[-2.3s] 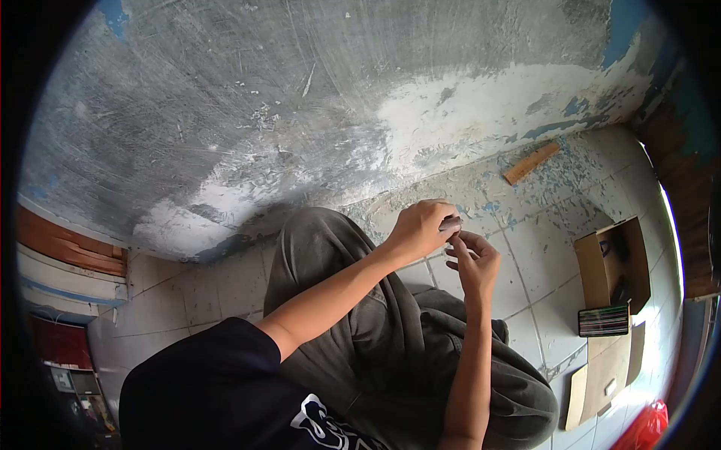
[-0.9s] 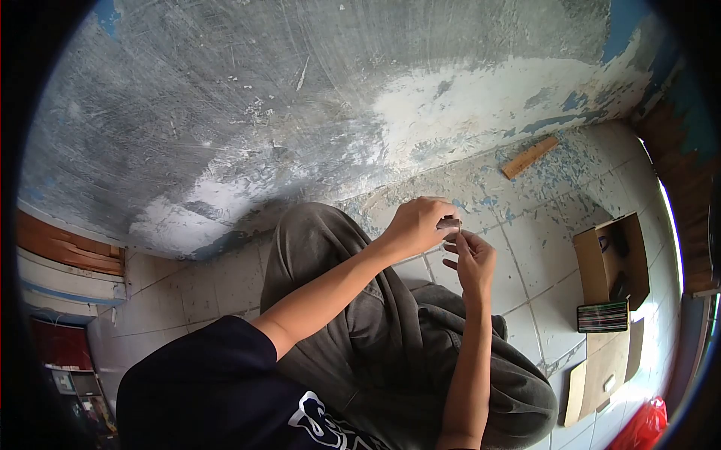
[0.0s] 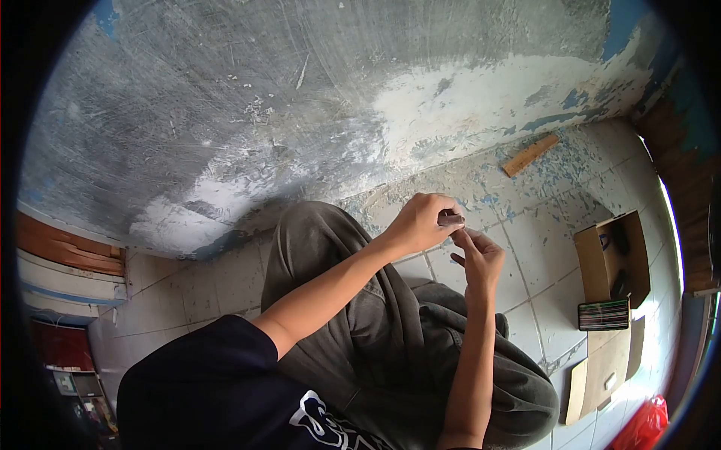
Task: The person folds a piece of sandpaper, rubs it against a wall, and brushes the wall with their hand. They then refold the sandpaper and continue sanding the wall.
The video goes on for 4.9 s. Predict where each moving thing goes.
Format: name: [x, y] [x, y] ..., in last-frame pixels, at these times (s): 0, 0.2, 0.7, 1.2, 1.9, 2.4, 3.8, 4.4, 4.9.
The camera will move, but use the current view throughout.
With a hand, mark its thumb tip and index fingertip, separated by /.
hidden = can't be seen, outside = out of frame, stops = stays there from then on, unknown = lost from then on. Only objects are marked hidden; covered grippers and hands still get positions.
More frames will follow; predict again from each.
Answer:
piece of gray-brown sandpaper: [452, 220] [451, 221] [451, 223] [450, 224] [446, 237] [445, 231] [456, 225] [453, 228] [459, 228]
left hand: [458, 221]/[458, 214] [460, 222]/[458, 218] [460, 228]/[451, 220] [458, 224]/[457, 216] [463, 222]/[465, 206] [459, 215]/[453, 172] [459, 217]/[459, 194] [459, 207]/[462, 195] [465, 212]/[474, 196]

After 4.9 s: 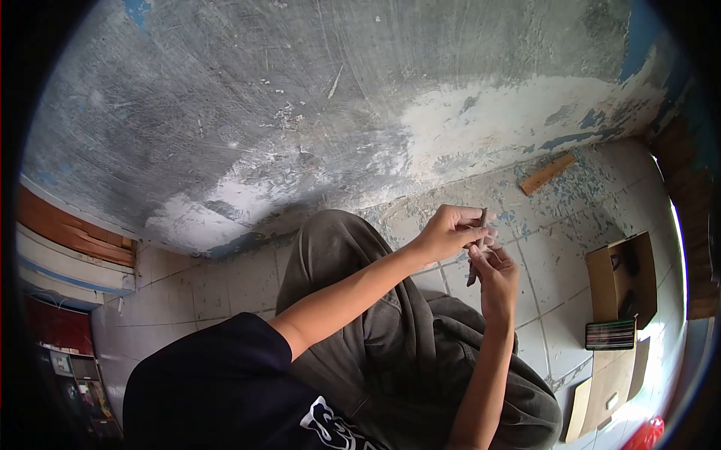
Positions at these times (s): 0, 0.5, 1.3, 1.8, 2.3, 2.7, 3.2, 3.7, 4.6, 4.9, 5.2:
piece of gray-brown sandpaper: [478, 244] [475, 225] [478, 225] [450, 110] [439, 88] [494, 79] [407, 102] [510, 79] [516, 92] [478, 87] [400, 115]
left hand: [484, 229]/[494, 213] [477, 211]/[485, 199] [476, 228]/[473, 220] [433, 114]/[434, 112] [428, 96]/[435, 91] [482, 86]/[488, 82] [388, 109]/[400, 104] [496, 79]/[498, 78] [503, 91]/[510, 87] [462, 88]/[474, 84] [384, 119]/[390, 115]
right hand: [475, 246]/[475, 242] [477, 242]/[466, 243] [480, 241]/[470, 238] [462, 252]/[456, 250] [458, 256]/[455, 256] [456, 259]/[453, 260] [450, 263]/[447, 263] [457, 253]/[449, 263] [453, 249]/[441, 265] [453, 251]/[443, 269] [446, 252]/[440, 269]

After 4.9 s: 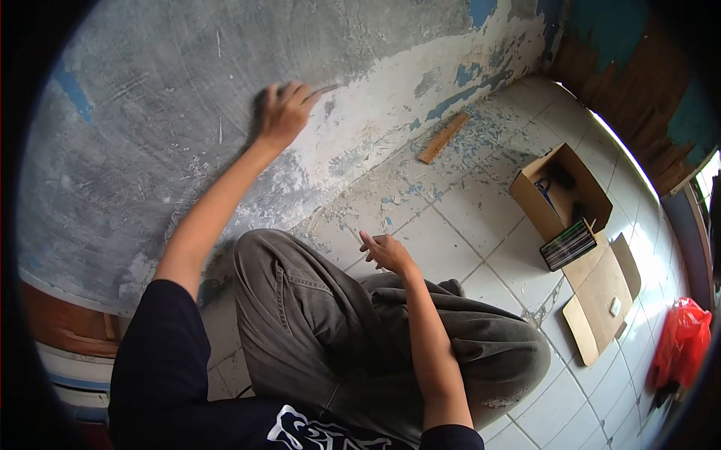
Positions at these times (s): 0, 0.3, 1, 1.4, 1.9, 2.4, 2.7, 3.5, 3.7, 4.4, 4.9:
piece of gray-brown sandpaper: [322, 91] [272, 137] [282, 125] [318, 93] [294, 107] [319, 98] [366, 86] [386, 167] [387, 169] [400, 175] [401, 176]
left hand: [310, 98]/[318, 91] [261, 144]/[264, 140] [268, 135]/[280, 122] [303, 101]/[319, 89] [276, 118]/[291, 106] [309, 108]/[315, 101] [357, 91]/[360, 97] [381, 158]/[390, 170] [383, 161]/[391, 171] [393, 175]/[398, 178] [393, 174]/[397, 178]
right hand: [360, 228]/[363, 250] [357, 233]/[363, 252] [355, 235]/[358, 249] [356, 241]/[363, 247] [364, 238]/[370, 243] [365, 237]/[372, 241] [365, 232]/[372, 234] [365, 233]/[368, 234] [371, 225]/[376, 224] [384, 200]/[383, 198] [387, 205]/[386, 199]

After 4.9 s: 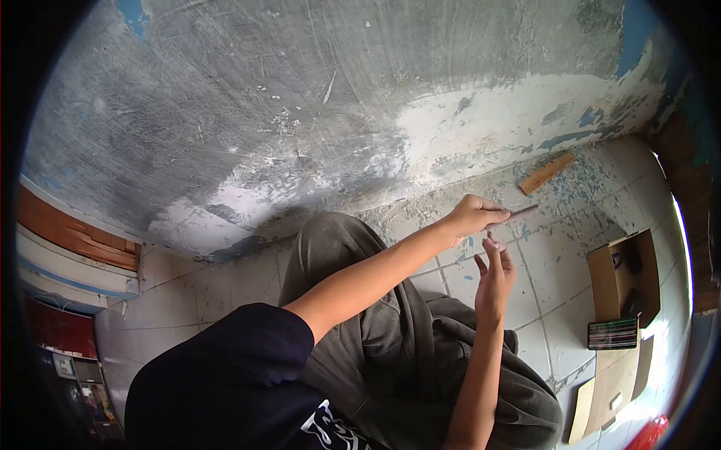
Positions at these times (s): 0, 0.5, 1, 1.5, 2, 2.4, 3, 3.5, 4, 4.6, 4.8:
piece of gray-brown sandpaper: [515, 215] [517, 222] [521, 235] [514, 238] [508, 226] [490, 221] [498, 223] [494, 224] [496, 229] [498, 233] [499, 235]
left hand: [509, 210]/[508, 213] [512, 216]/[509, 219] [513, 231]/[514, 227] [507, 245]/[501, 248] [502, 232]/[501, 216] [497, 230]/[487, 193] [502, 203]/[501, 200] [489, 202]/[480, 194] [488, 209]/[471, 201] [482, 217]/[471, 208] [482, 218]/[473, 211]
right hand: [491, 242]/[489, 231] [500, 240]/[497, 243] [502, 239]/[503, 235] [498, 242]/[500, 241] [499, 238]/[502, 243] [497, 239]/[503, 239] [505, 240]/[507, 238] [510, 241]/[516, 237] [511, 243]/[521, 237] stops

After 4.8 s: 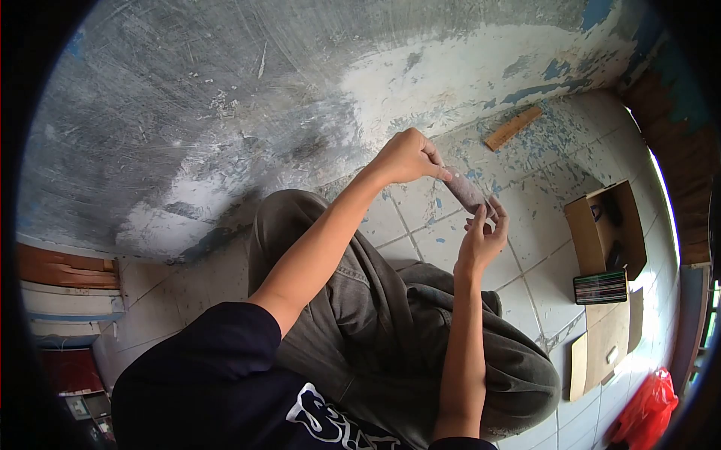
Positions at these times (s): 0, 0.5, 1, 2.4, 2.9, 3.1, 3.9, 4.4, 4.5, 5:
piece of gray-brown sandpaper: [465, 192] [465, 192] [446, 210] [442, 221] [445, 216] [452, 202] [465, 181] [470, 184] [472, 185] [471, 192]
left hand: [445, 176]/[434, 170] [450, 179]/[440, 175] [451, 199]/[446, 189] [450, 198]/[456, 190] [461, 195]/[472, 187] [453, 185]/[454, 180] [467, 174]/[469, 169] [469, 178]/[474, 174] [470, 179]/[474, 175] [468, 197]/[470, 190]
right hand: [482, 203]/[490, 196] [479, 204]/[490, 197] [450, 203]/[462, 192] [454, 207]/[461, 201] [466, 206]/[473, 195] [468, 204]/[469, 198] [469, 201]/[461, 195] [467, 202]/[463, 196] [467, 202]/[465, 198] [468, 203]/[469, 207]

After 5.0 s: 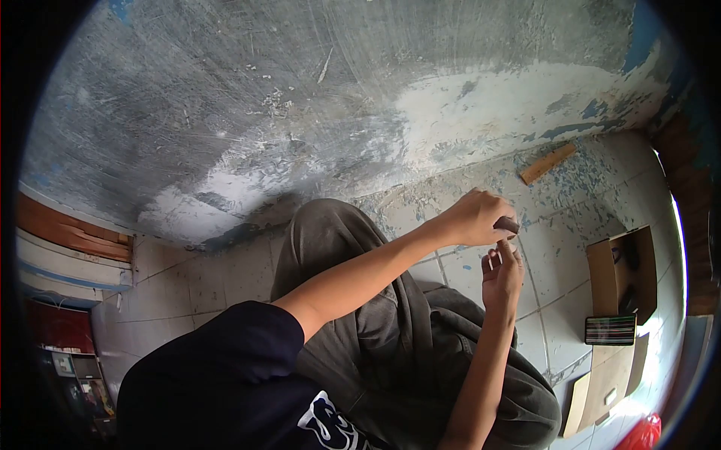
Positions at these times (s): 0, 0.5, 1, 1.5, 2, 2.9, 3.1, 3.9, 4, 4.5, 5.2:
piece of gray-brown sandpaper: [507, 226] [503, 226] [495, 215] [497, 221] [499, 221] [496, 216] [496, 218] [497, 219] [496, 221] [501, 225] [493, 181]
left hand: [504, 231]/[507, 224] [507, 239]/[503, 227] [499, 224]/[495, 214] [501, 227]/[498, 219] [505, 229]/[504, 222] [498, 226]/[496, 216] [498, 226]/[497, 216] [498, 228]/[499, 218] [496, 230]/[497, 219] [499, 235]/[500, 215] [486, 191]/[486, 170]
right hand: [503, 236]/[503, 240] [497, 237]/[500, 240] [493, 229]/[487, 225] [494, 231]/[488, 232] [497, 231]/[489, 230] [492, 228]/[486, 227] [491, 230]/[485, 227] [491, 230]/[485, 226] [489, 231]/[484, 230] [487, 234]/[483, 236] [499, 228]/[489, 227]

